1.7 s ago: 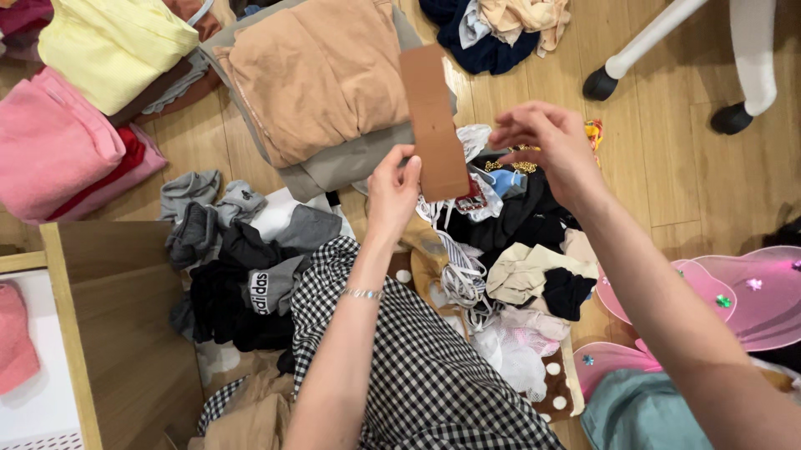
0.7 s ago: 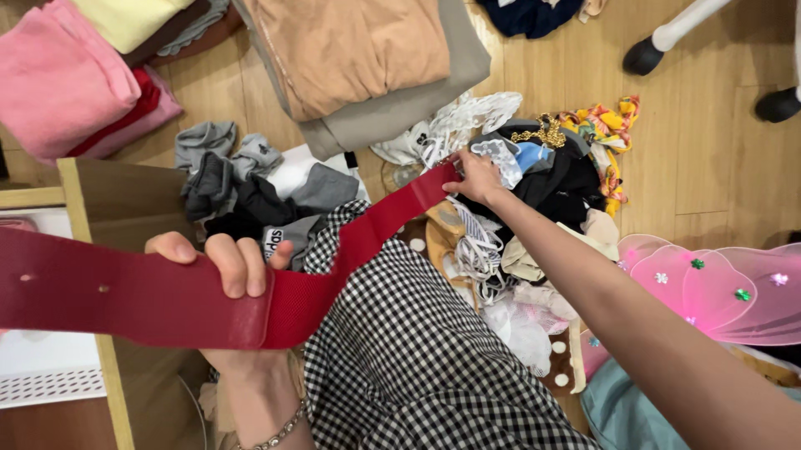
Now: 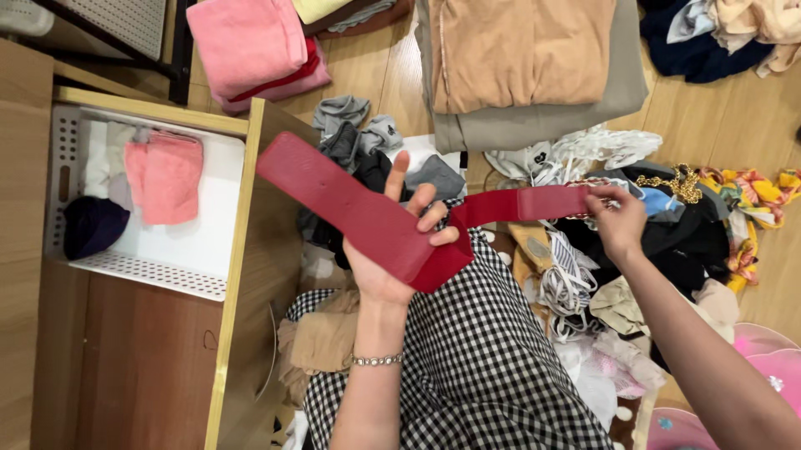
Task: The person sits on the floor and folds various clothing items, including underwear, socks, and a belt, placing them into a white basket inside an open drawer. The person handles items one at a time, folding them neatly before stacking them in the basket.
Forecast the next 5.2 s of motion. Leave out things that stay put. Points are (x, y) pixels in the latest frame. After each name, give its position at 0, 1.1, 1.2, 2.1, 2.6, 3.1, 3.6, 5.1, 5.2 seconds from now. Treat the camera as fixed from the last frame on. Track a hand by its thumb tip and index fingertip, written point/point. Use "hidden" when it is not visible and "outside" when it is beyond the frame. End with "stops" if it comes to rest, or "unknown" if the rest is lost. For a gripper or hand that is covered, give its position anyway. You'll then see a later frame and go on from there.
wide red belt with chain buckle: (444, 244) (411, 236) (386, 231) (371, 293) (385, 315) (412, 216) (450, 235) (441, 210) (448, 199)
left hand: (358, 195)/(405, 160) (402, 256)/(383, 217) (367, 264)/(343, 223) (177, 315)/(194, 303) (273, 267)/(301, 241) (465, 223)/(450, 205) (431, 185)/(434, 174) (424, 192)/(413, 156) (441, 208)/(437, 164)
right hand: (588, 199)/(590, 194) (589, 193)/(583, 177) (595, 188)/(589, 175) (611, 193)/(621, 169) (572, 195)/(578, 172) (526, 222)/(533, 180) (551, 184)/(536, 183) (473, 261)/(460, 227) (480, 272)/(471, 244)

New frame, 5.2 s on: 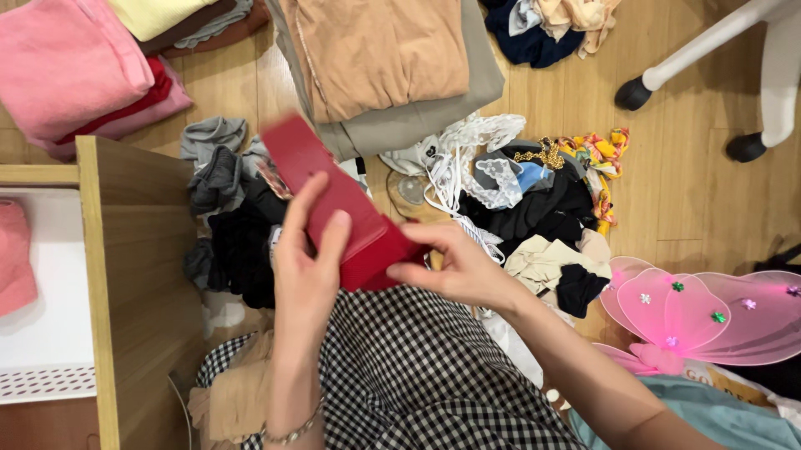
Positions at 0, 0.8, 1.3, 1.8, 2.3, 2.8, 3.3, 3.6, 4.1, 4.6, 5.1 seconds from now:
wide red belt with chain buckle: (344, 210) (241, 290) (12, 320) outside (28, 334) (0, 330) stops
black gloves with gray cuffs: (547, 200) (547, 200) (547, 200) (547, 200) (547, 200) (547, 200) (547, 200) (547, 200) (536, 185) stops
tan insole with gel pads: (411, 194) (411, 194) (411, 194) (411, 194) (411, 194) (423, 200) (435, 221) (434, 233) stops
left hand: (341, 221)/(327, 177) (224, 310)/(211, 268) outside (37, 334)/outside outside (146, 292)/(121, 286) (468, 249)/(461, 232) (456, 247)/(455, 238) (452, 252)/(450, 243) (471, 260)/(467, 252) (462, 274)/(458, 262)
right hand: (395, 276)/(380, 251) (181, 319)/(114, 240) (40, 384)/outside (145, 330)/(117, 293) (467, 196)/(468, 181) (444, 222)/(445, 201) (453, 278)/(447, 247) (496, 224)/(507, 198) (526, 196)/(535, 183) (535, 202)/(542, 195) (555, 181)/(564, 174)

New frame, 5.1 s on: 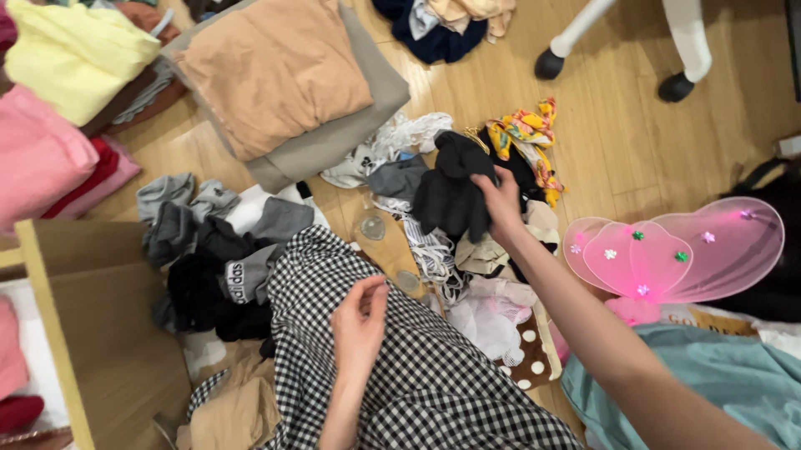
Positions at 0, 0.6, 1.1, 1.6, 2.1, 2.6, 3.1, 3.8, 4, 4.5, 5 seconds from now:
black gloves with gray cuffs: (454, 185) (363, 346) (261, 397) outside (40, 386) (31, 385) (7, 403) stops
folded black garment: (519, 169) (519, 169) (519, 169) (519, 169) (519, 169) (519, 169) (519, 169) (519, 169) (482, 153) (508, 175) (427, 329)
left hand: (385, 286)/(384, 276) (358, 365)/(357, 325) (260, 427)/(237, 396) outside (35, 380)/(11, 356) (55, 341)/(42, 316) (230, 316)/(233, 315) (298, 315)/(295, 312) (297, 326)/(293, 325) (382, 267)/(391, 250) (424, 314)/(410, 253)
right hand: (474, 177)/(486, 167) (422, 298)/(409, 259) (313, 330)/(306, 307) outside/(78, 391) (166, 324)/(170, 289) (262, 261)/(262, 240) (493, 196)/(515, 183) (490, 191)/(500, 171) (502, 179)/(506, 166) (516, 168)/(500, 153) (468, 276)/(438, 229)

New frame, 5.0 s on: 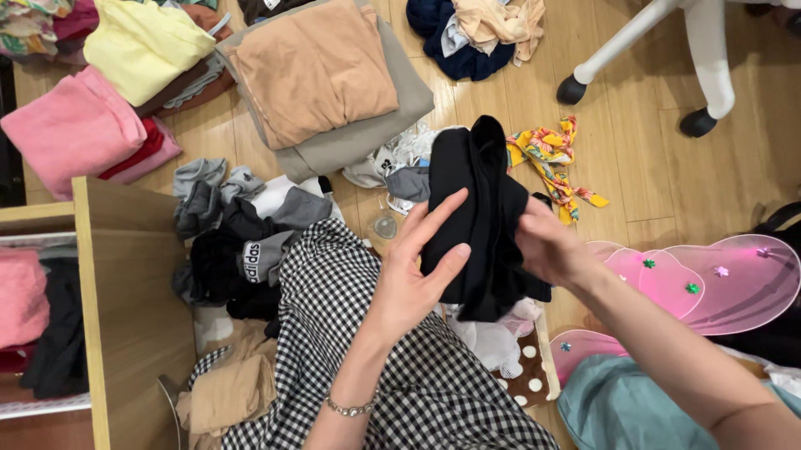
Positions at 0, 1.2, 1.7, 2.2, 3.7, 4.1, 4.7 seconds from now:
folded black garment: (482, 219) outside outside hidden hidden hidden hidden
black cloth piece: (495, 216) (495, 216) (495, 216) (495, 216) outside hidden hidden
black ankle socks: hidden hidden hidden hidden hidden (466, 205) (519, 209)
left hand: (465, 251)/(459, 192) (44, 334)/(3, 305) outside (164, 313)/(160, 296) outside (66, 270)/(23, 246) (445, 275)/(453, 262)
right hand: (507, 230)/(482, 189) (49, 279)/(42, 240) (87, 275)/(75, 255) (475, 193)/(477, 178) (74, 342)/(32, 260) (354, 198)/(354, 165) (512, 220)/(533, 211)

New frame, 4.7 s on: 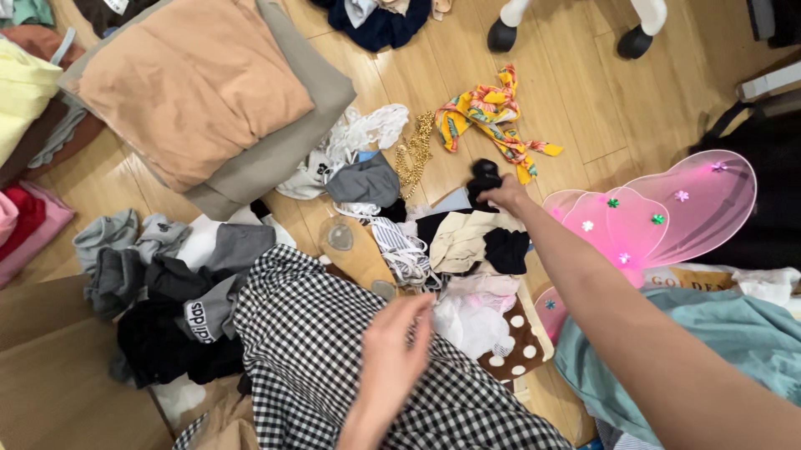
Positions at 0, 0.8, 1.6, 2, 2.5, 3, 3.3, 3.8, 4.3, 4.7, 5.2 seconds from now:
black ankle socks: (483, 184) (421, 188) (408, 204) stops
dark navy underwear: (507, 249) (507, 249) (521, 222) (484, 205) (426, 283) (302, 423) outside (265, 413) (263, 400) (271, 404) (286, 401)
left hand: (430, 312)/(435, 295) (414, 284)/(395, 248) (400, 313)/(398, 293) (399, 317)/(400, 299) (430, 304)/(400, 264) (278, 385)/(292, 363) (261, 428)/(242, 407) (297, 417)/(280, 403) (294, 413)/(287, 408) (286, 413)/(281, 398) (277, 397)/(274, 397)
right hand: (478, 196)/(497, 179) (437, 184)/(445, 147) (520, 219)/(522, 214) (481, 213)/(489, 196) (441, 241)/(442, 253) (368, 307)/(330, 310) (285, 403)/(250, 329) (309, 424)/(286, 399) (309, 395)/(291, 384) (305, 376)/(299, 366) (311, 381)/(297, 366)

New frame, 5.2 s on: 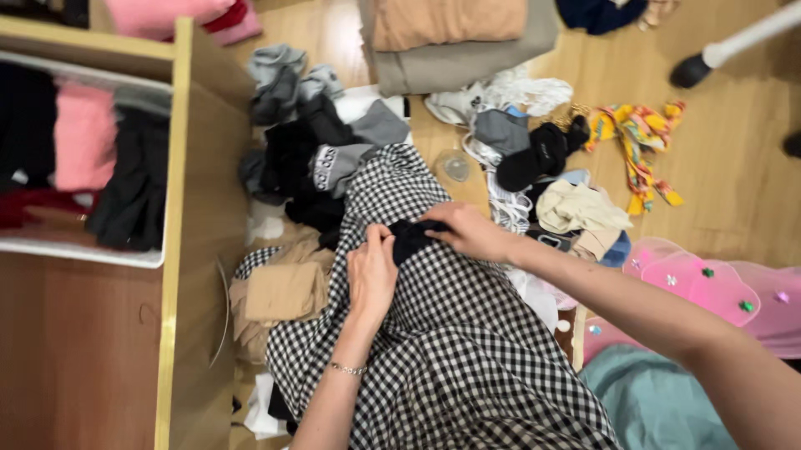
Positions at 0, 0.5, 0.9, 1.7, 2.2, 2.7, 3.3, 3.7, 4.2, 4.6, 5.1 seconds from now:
dark navy underwear: (413, 238) (425, 227) (143, 157) hidden hidden hidden hidden hidden hidden hidden hidden
cream underwear: (577, 207) (577, 207) (577, 207) (577, 207) (577, 207) (605, 197) (619, 202) (662, 212) (668, 219) (751, 218) (722, 250)
left hand: (391, 238)/(387, 238) (414, 249)/(399, 242) (147, 194)/(134, 182) (269, 114)/(263, 82) (614, 181)/(633, 164) (599, 208)/(608, 196) (602, 217)/(611, 191) (611, 214)/(613, 193) (639, 217)/(639, 203) (639, 219)/(716, 191) (660, 244)/(657, 210)
right hand: (431, 238)/(422, 221) (462, 229)/(439, 203) (444, 150)/(423, 107) (381, 39)/(364, 0) (597, 184)/(605, 163) (586, 218)/(601, 199) (621, 209)/(608, 198) (687, 192)/(649, 177) (655, 201)/(631, 178) (710, 210)/(728, 170) (699, 230)/(738, 167)

